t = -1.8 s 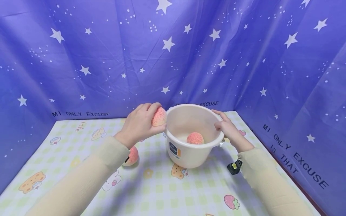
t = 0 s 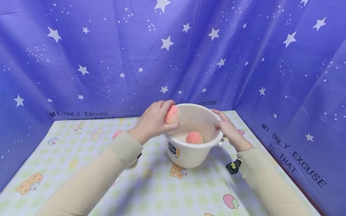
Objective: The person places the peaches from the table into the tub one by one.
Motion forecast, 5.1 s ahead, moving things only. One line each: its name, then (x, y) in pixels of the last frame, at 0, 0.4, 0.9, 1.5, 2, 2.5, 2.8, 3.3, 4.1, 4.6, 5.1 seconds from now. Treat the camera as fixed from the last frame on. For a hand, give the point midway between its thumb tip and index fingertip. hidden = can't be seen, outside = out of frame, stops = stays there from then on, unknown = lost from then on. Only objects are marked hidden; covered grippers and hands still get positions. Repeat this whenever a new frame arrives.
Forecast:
pink peach: (172, 115) (177, 115) (182, 116) (184, 117) (186, 118) (188, 118) (189, 118) (191, 119) (192, 121) hidden hidden
left hand: (181, 113) (186, 114) (190, 116) (192, 117) (194, 118) (196, 118) (197, 117) (199, 119) (200, 121) (202, 119) (201, 116)

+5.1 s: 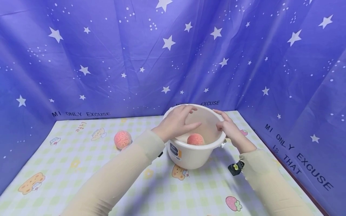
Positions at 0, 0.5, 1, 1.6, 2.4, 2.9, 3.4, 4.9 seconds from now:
left hand: (203, 117) (198, 115) (187, 112) (173, 112) (162, 116) (156, 118) (150, 123) (136, 135)

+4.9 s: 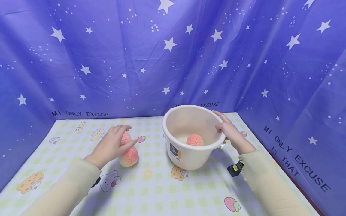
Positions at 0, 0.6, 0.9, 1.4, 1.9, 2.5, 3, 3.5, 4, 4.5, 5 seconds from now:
pink peach: (129, 157) (129, 157) (129, 157) (129, 157) (130, 156) (130, 156) (131, 155) (133, 154) (134, 152) (137, 151) (139, 149)
left hand: (137, 135) (138, 142) (138, 143) (136, 148) (138, 151) (139, 152) (139, 152) (140, 152) (143, 150) (145, 149) (148, 147)

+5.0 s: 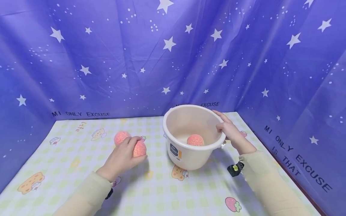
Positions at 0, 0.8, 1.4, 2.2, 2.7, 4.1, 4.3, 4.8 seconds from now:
pink peach: (138, 149) (140, 146) (144, 144) (148, 138) (151, 135) (161, 123) (162, 121) (165, 120)
left hand: (148, 147) (148, 144) (153, 142) (157, 136) (160, 134) (171, 121) (172, 120) (175, 118)

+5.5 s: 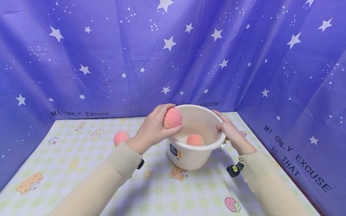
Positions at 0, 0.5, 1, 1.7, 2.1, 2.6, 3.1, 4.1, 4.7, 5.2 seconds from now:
pink peach: (172, 119) (176, 119) (180, 119) (187, 119) (190, 120) (193, 119) (194, 120) (196, 140) stops
left hand: (182, 117) (186, 117) (190, 118) (198, 119) (200, 120) (203, 118) (203, 120) (205, 121) (200, 118) (192, 114)

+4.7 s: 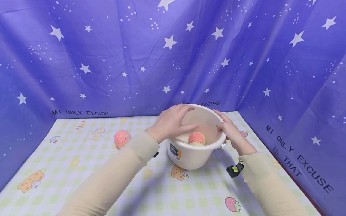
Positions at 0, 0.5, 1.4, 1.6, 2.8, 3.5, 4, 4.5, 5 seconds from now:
left hand: (200, 118) (193, 114) (181, 114) (179, 114) (162, 114) (153, 117) (147, 117) (140, 119) (136, 123)

